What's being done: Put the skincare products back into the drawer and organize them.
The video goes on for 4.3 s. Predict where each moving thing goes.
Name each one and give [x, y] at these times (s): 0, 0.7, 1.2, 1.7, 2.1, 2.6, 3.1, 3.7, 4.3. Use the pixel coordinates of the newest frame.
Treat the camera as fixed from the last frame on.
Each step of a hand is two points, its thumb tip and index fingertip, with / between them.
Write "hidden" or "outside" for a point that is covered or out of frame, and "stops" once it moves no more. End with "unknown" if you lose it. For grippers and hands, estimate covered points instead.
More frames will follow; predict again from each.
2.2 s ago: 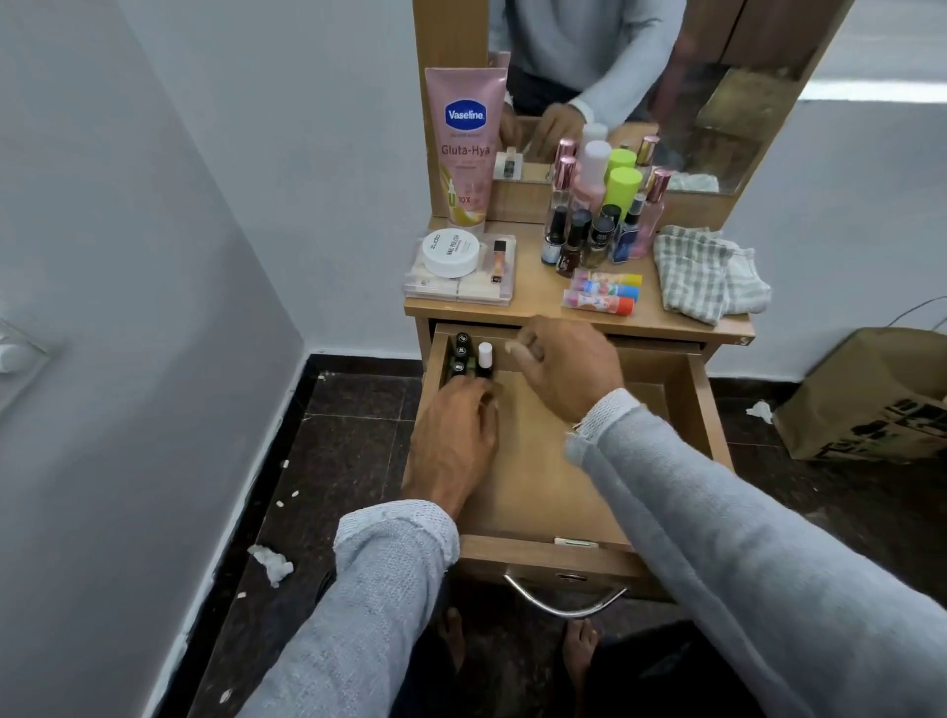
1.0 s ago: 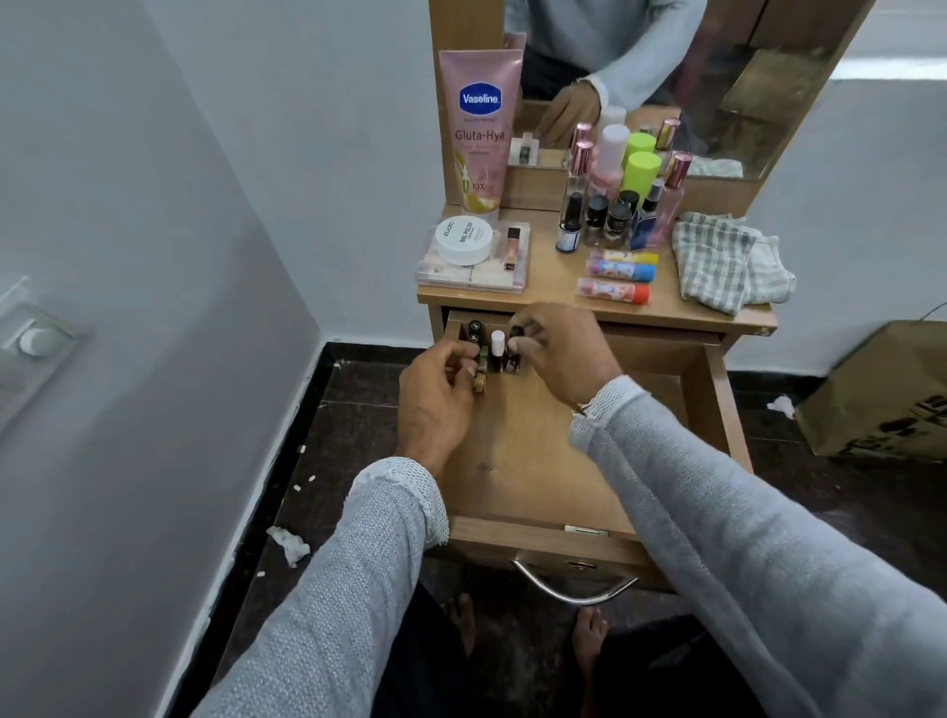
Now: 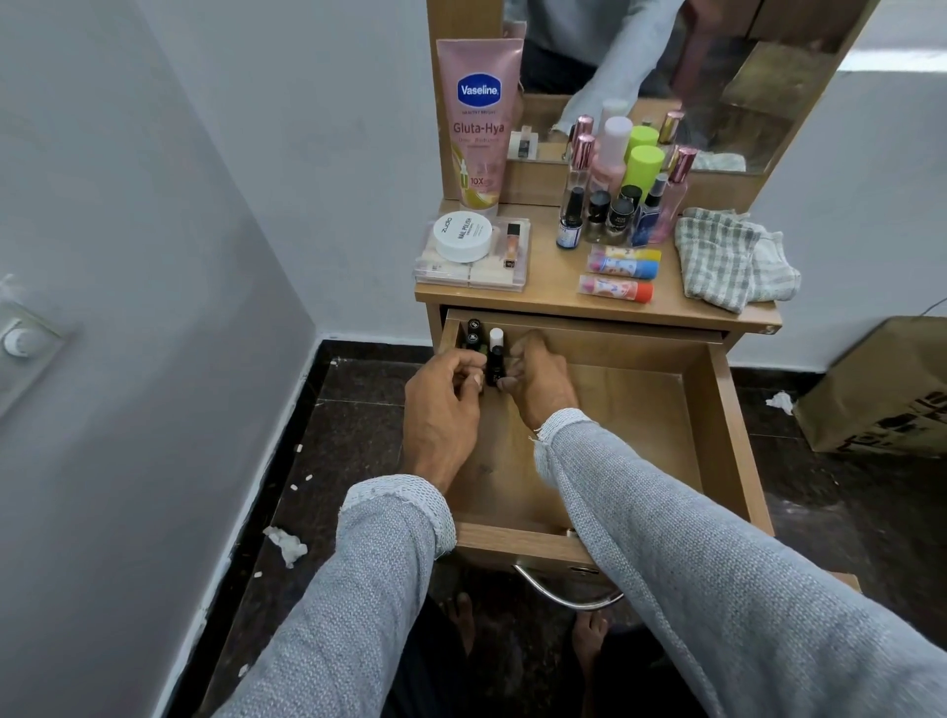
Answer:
pale blue nail polish bottle with black cap: [570, 222] [570, 222] [582, 222] [545, 243] [507, 387] [504, 380] stops
left hand: [474, 373]/[482, 357] [498, 246]/[499, 232] [585, 199]/[575, 183] [544, 223]/[542, 214] [512, 381]/[512, 365] [494, 379]/[500, 357] [483, 376]/[488, 361] stops
right hand: [513, 375]/[517, 354] [523, 386]/[535, 359] [542, 382]/[547, 360] [533, 377]/[538, 361] [518, 414]/[516, 389] [499, 403]/[503, 392] [488, 399]/[509, 399] [494, 401]/[517, 402] [498, 402]/[520, 404]

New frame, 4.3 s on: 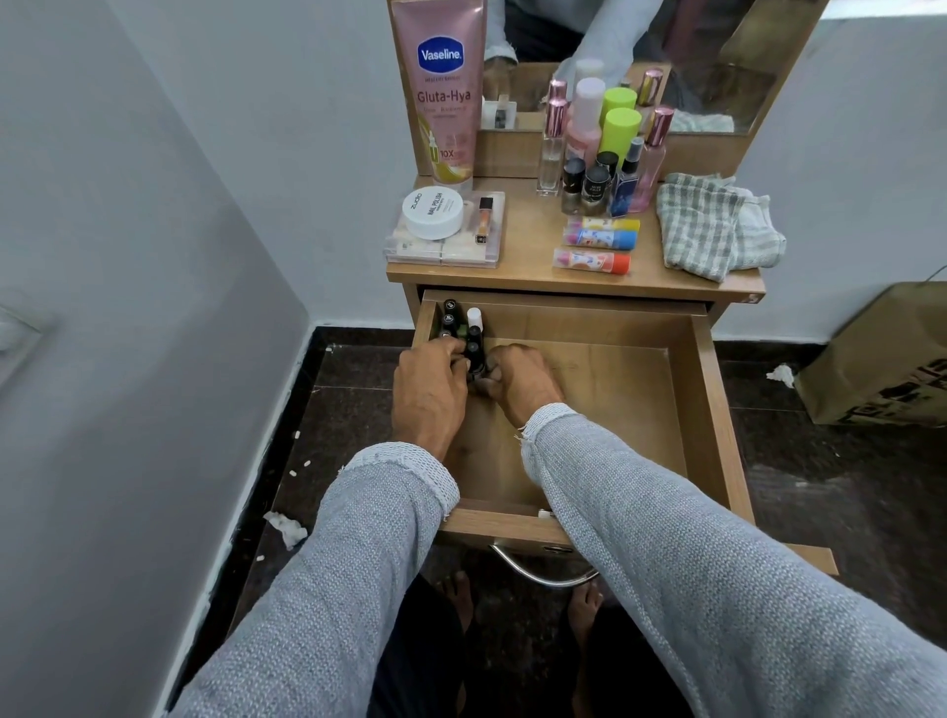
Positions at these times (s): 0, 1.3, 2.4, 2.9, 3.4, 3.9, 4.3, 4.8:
lip balm with red cap: [592, 261] [585, 258] [514, 342] stops
pair of blue and yellow lip balms: [602, 232] [602, 232] [602, 232] [602, 232] [595, 236] [591, 249] [591, 262] [549, 376]
left hand: [467, 357]/[462, 339] [494, 350]/[487, 338] [521, 405]/[525, 350] [516, 405]/[527, 353] [514, 392]/[531, 359] [516, 396]/[532, 361] [517, 403]/[531, 367] [514, 411]/[521, 401]
right hand: [479, 383]/[499, 384] [604, 262]/[606, 243] [547, 345]/[541, 336] [612, 245]/[615, 223] [605, 248]/[611, 221] [596, 267]/[594, 245] [593, 284]/[597, 261] [557, 396]/[557, 374]

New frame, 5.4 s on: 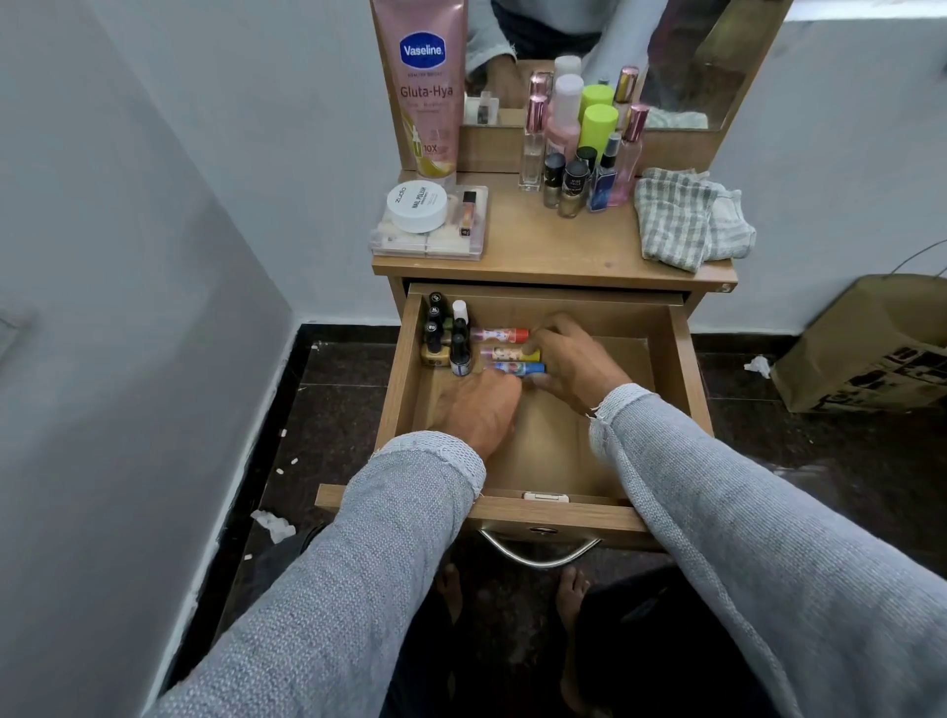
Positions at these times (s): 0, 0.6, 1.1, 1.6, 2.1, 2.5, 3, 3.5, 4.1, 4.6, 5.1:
peach lip gloss with black cap: [468, 212] [468, 212] [468, 212] [468, 212] [467, 209] [474, 208] [584, 320] [490, 359] [510, 373] [504, 372] [514, 371]
left hand: [502, 400]/[506, 390] [495, 395]/[496, 383] [497, 394]/[496, 381] [496, 395]/[499, 379] [491, 384]/[497, 367] unknown
right hand: [529, 381]/[528, 351] [528, 375]/[528, 351] [524, 378]/[527, 352] [516, 373]/[528, 342] [462, 201]/[484, 223] [474, 202]/[507, 237] [570, 333]/[569, 319] [500, 361]/[489, 344] [559, 387]/[563, 385] [524, 379]/[538, 383] [528, 385]/[538, 362]

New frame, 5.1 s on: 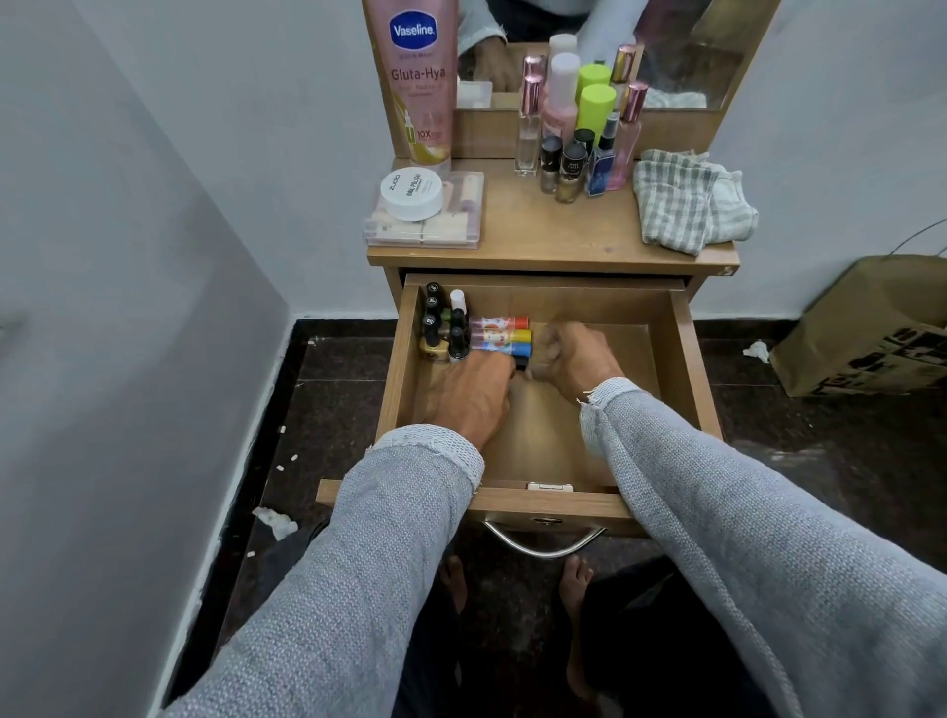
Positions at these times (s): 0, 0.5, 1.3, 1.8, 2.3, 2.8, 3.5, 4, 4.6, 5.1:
pair of blue and yellow lip balms: [502, 342] [504, 344] [517, 343] [520, 343] [525, 342] [507, 343] stops
round white jar: [411, 194] [411, 194] [411, 194] [411, 194] [411, 194] [411, 194] [424, 200] [430, 210] [468, 283] [456, 314]
flat clear plastic case: [425, 213] [425, 213] [425, 213] [425, 213] [425, 213] [425, 213] [453, 227] [460, 233] [537, 374] [501, 419]
left hand: [499, 376]/[504, 372] [491, 393]/[519, 356] [508, 383]/[505, 321] [507, 385]/[508, 323] [510, 377]/[513, 316] [466, 255]/[467, 248] [454, 220]/[409, 174] [462, 234]/[412, 183] [497, 313]/[451, 240] [478, 343]/[438, 275]
right hand: [529, 375]/[538, 352] [525, 375]/[523, 334] [525, 382]/[525, 360] [529, 372]/[524, 353] [534, 378]/[524, 354] [498, 252]/[509, 246] [474, 242]/[496, 230] [483, 244]/[504, 249] [587, 402]/[586, 397] [542, 439]/[554, 426]

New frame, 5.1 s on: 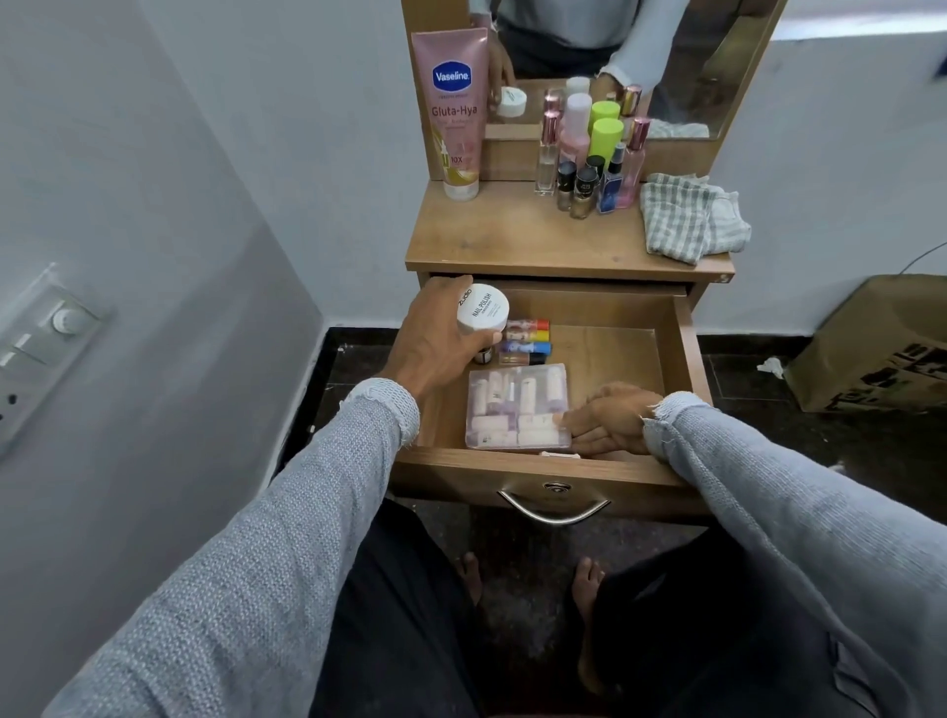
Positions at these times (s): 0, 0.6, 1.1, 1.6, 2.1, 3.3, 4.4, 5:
round white jar: [481, 311] [481, 320] [484, 339] [492, 370] [502, 370] [471, 228] stops
flat clear plastic case: [518, 407] [485, 403] [488, 397] [494, 388] stops
left hand: [499, 335]/[466, 277] [500, 347]/[469, 288] [504, 361]/[475, 302] [505, 396]/[485, 338] [519, 394]/[499, 338] [501, 265]/[484, 221] [565, 193]/[560, 173] [569, 201]/[558, 201]
right hand: [554, 424]/[566, 415] [532, 416]/[540, 410] [525, 407]/[540, 403] [537, 382]/[539, 388] [540, 370]/[538, 367] [543, 349]/[546, 353] [579, 191]/[597, 190] [577, 210]/[595, 208]

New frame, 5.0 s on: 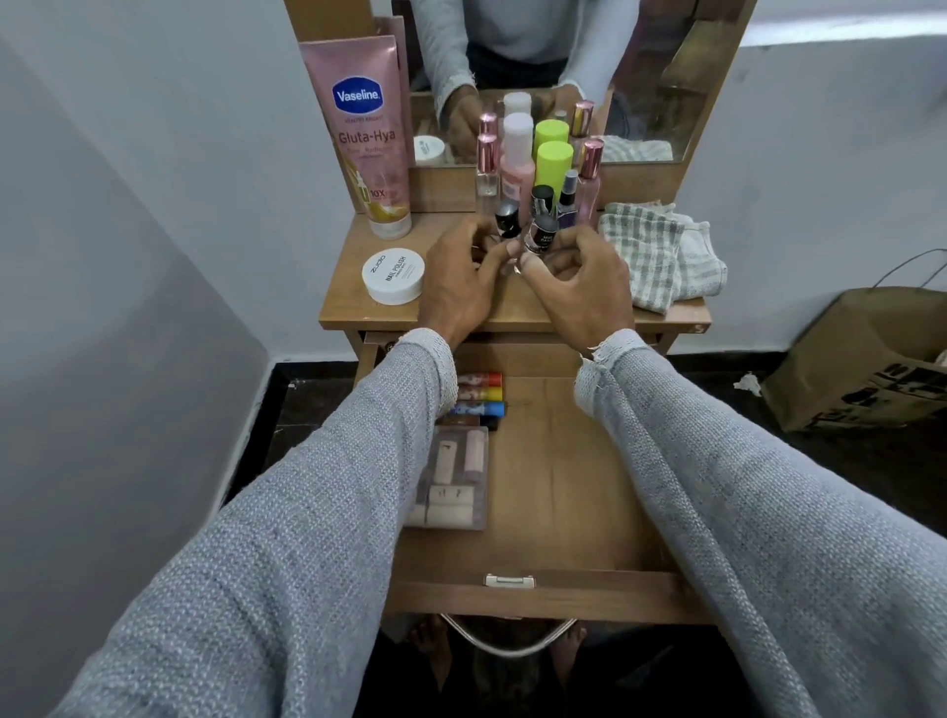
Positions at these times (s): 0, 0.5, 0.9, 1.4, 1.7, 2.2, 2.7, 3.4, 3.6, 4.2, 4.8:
small glass bottle with black cap: [509, 229] [515, 373] [531, 373] [522, 370] [517, 370] [513, 374] [513, 376] [517, 376] stops
small glass bottle with black cap: [540, 241] [562, 378] [554, 375] [545, 374] stops
left hand: [513, 240]/[500, 239] [524, 382]/[512, 380] [530, 382]/[522, 368] [526, 378]/[512, 367] [520, 377]/[507, 371] [517, 381]/[503, 367] [517, 386]/[507, 374] [526, 384]/[502, 376] [529, 388]/[503, 376] [530, 248]/[524, 249] [546, 230]/[532, 223]
right hand: [521, 254]/[544, 249] [550, 390]/[568, 384] [544, 387]/[559, 383] [537, 390]/[549, 385] [533, 391]/[546, 400] [536, 391]/[558, 408] [533, 394]/[548, 406] [536, 395]/[551, 404] [535, 400]/[554, 410] [574, 343]/[579, 332] [575, 322]/[580, 308]

